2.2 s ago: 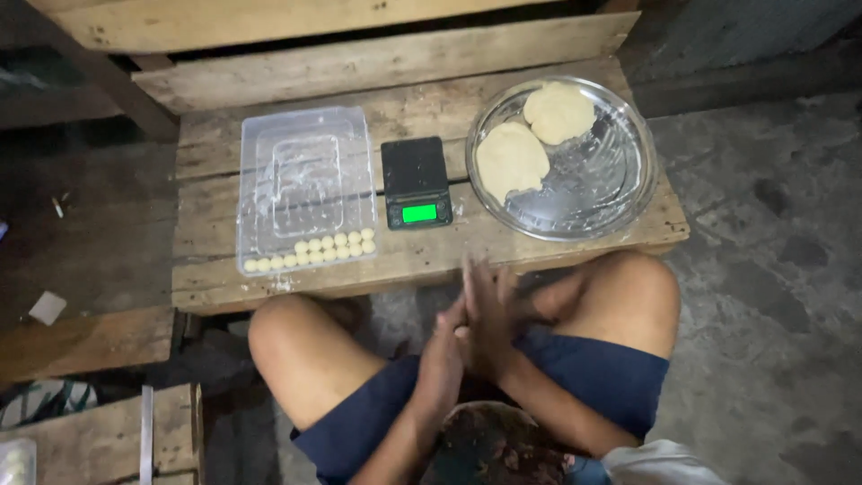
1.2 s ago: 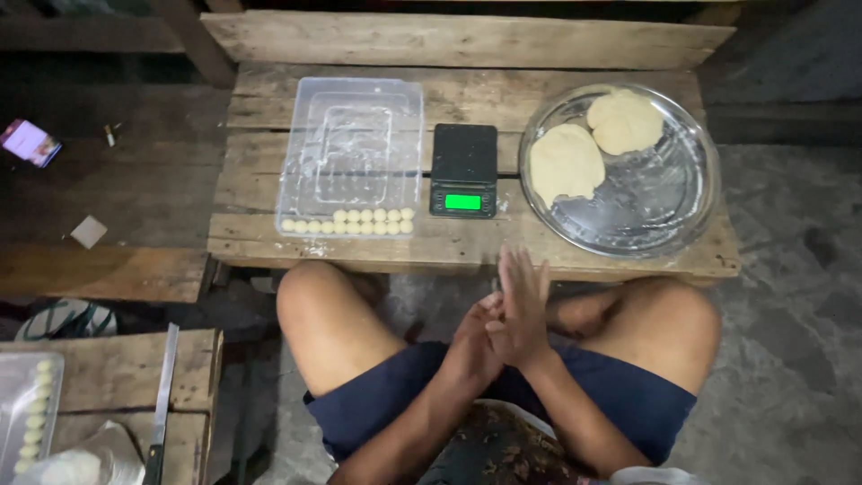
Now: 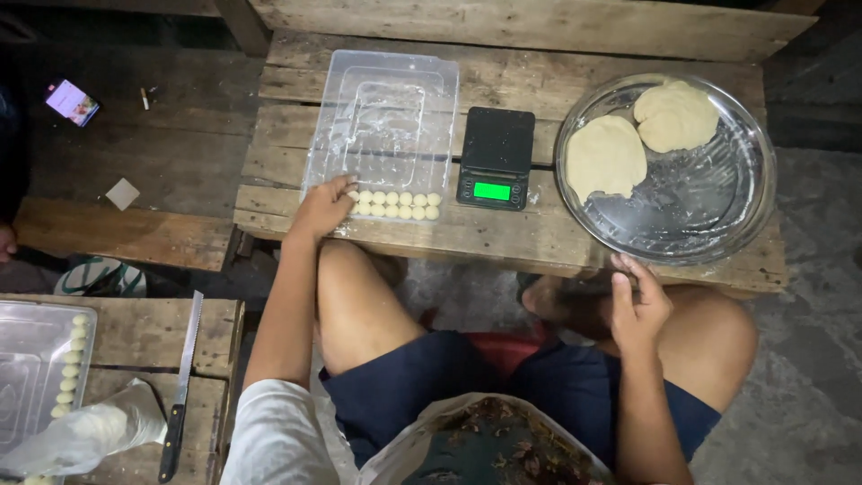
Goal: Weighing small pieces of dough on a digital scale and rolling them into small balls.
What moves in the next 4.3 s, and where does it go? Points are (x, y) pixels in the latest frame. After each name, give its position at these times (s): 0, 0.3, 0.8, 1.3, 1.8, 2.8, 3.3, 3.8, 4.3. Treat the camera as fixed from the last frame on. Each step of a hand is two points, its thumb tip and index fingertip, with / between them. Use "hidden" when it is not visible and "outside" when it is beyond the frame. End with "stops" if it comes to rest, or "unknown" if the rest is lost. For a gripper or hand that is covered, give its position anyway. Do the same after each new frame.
small piece of dough: hidden hidden hidden hidden hidden hidden hidden (650, 194) (577, 241)
left hand: (349, 201)/(356, 185) (361, 212)/(358, 196) (473, 268)/(472, 268) (539, 313)/(539, 306) (589, 276)/(592, 223) (583, 278)/(593, 226) (584, 277)/(593, 225) (583, 280)/(591, 228) (570, 249)/(569, 247)
right hand: (618, 272)/(619, 261) (617, 271)/(620, 258) (601, 220)/(599, 202) (587, 206)/(595, 194) (591, 210)/(591, 204) (594, 206)/(594, 193) (597, 211)/(593, 210) (650, 200)/(656, 181) (576, 245)/(587, 229)

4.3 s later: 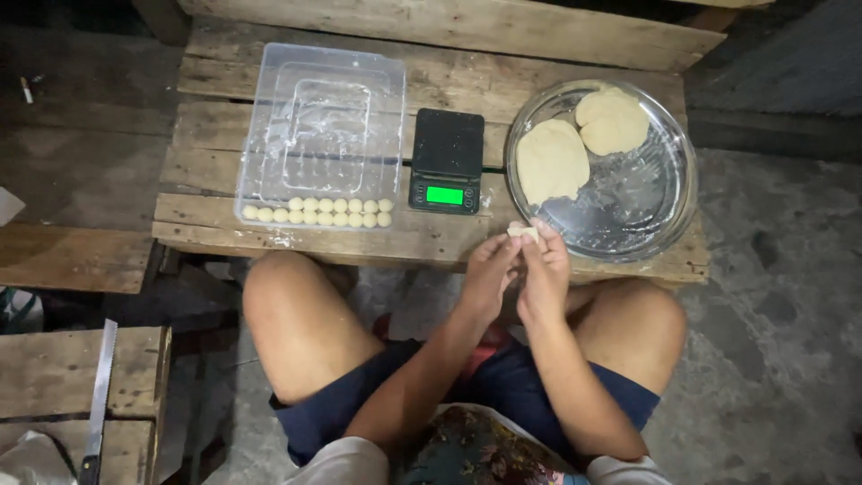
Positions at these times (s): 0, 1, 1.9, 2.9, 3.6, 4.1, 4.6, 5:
small piece of dough: (523, 232) (495, 231) (458, 150) stops
left hand: (518, 242)/(517, 239) (497, 230)/(483, 223) (436, 237)/(428, 245) (427, 277)/(421, 285) (422, 277)/(421, 280) (446, 276)/(443, 281) stops
right hand: (524, 238)/(534, 221) (538, 249)/(526, 236) (524, 249)/(524, 231) (572, 191)/(578, 190) (575, 181)/(580, 181) (499, 151)/(492, 155) (468, 142)/(465, 135) (464, 138)/(469, 125)

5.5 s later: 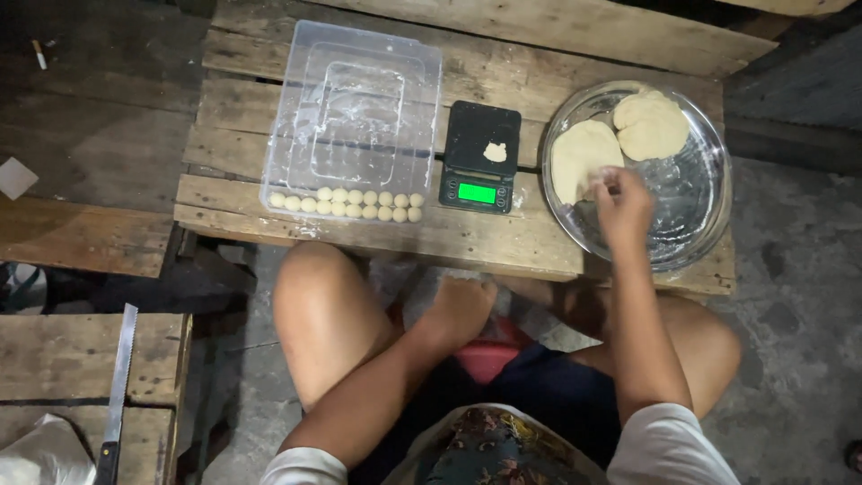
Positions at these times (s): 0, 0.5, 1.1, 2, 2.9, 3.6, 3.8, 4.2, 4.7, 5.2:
right hand: (593, 183)/(599, 174) (569, 208)/(584, 199) (577, 206)/(579, 200) (552, 177)/(556, 169) (508, 141)/(506, 143) (575, 152)/(581, 150) (619, 193)/(627, 190) (602, 199)/(610, 196) (616, 188)/(626, 182) (637, 190)/(656, 179)

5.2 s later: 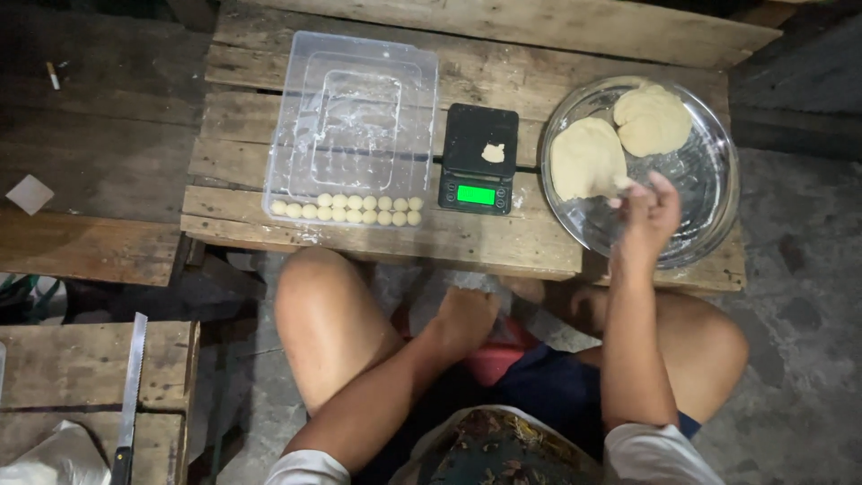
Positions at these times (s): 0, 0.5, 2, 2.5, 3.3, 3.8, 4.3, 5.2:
tiny pinch of dough: (622, 183) (555, 186) (497, 270) (504, 265) (509, 270) (501, 142) hidden hidden
left hand: (483, 310)/(482, 307) (495, 295)/(491, 282) (495, 274)/(495, 257) (480, 278)/(480, 274) (498, 265)/(485, 284) (481, 244)/(474, 245) (489, 242)/(477, 257) (486, 245)/(490, 249)
right hand: (636, 187)/(654, 176) (570, 192)/(581, 173) (496, 275)/(495, 279) (509, 264)/(506, 271) (520, 265)/(517, 273) (507, 136)/(505, 151) (502, 135)/(499, 122) (566, 226)/(562, 226)

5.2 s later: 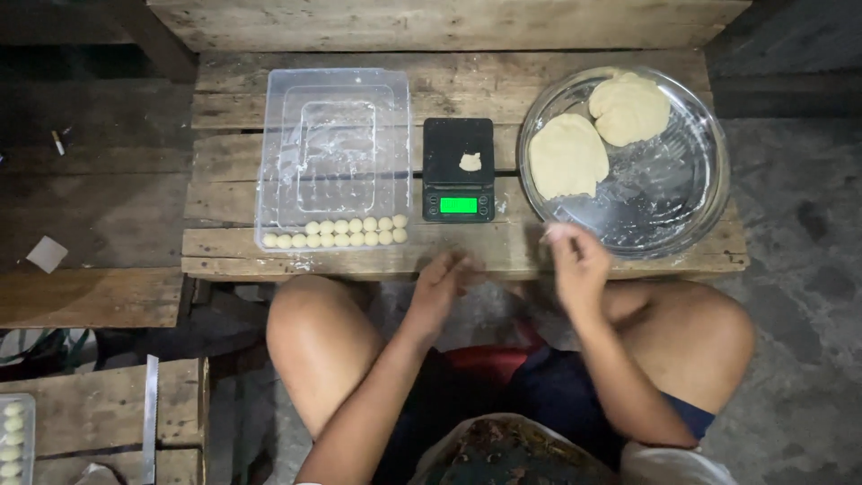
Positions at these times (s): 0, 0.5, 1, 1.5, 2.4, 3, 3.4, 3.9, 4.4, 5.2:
small piece of dough: (470, 162) (470, 162) (470, 162) (470, 162) (470, 162) (470, 162) (470, 162) (465, 166) (457, 139) (464, 156)
left hand: (469, 260)/(477, 262) (496, 269)/(492, 266) (484, 274)/(491, 269) (507, 322)/(509, 329) (501, 329)/(496, 340) (506, 328)/(502, 336) stops
right hand: (550, 230)/(546, 231) (524, 162)/(522, 166) (469, 157)/(476, 156) (493, 142)/(493, 136) (499, 154)/(498, 147) (485, 149)/(485, 143) (473, 162)/(484, 142) (465, 171)/(467, 149) (457, 138)/(458, 133) (477, 137)/(489, 131)

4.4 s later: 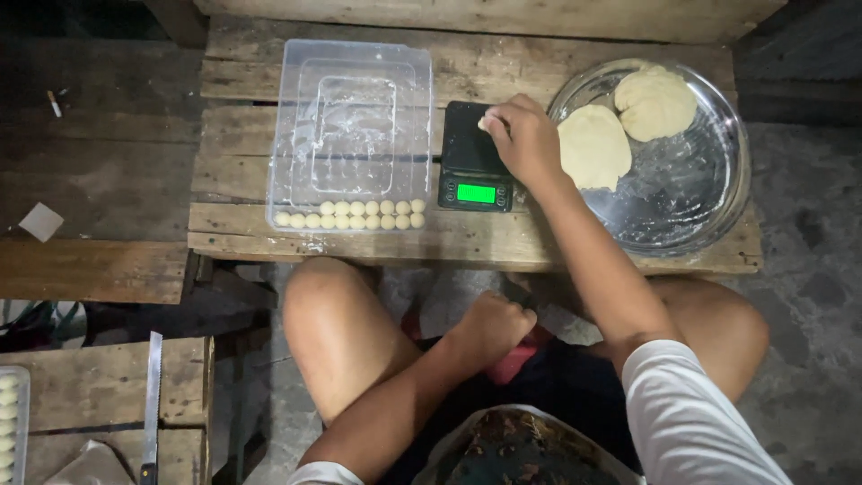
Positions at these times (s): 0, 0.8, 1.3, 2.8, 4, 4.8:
small piece of dough: (485, 124) (489, 142) stops
right hand: (486, 123)/(488, 118) (506, 123)/(519, 118) (546, 190)/(554, 179) (618, 183)/(626, 182) (499, 140)/(500, 121) (500, 138)/(495, 117)

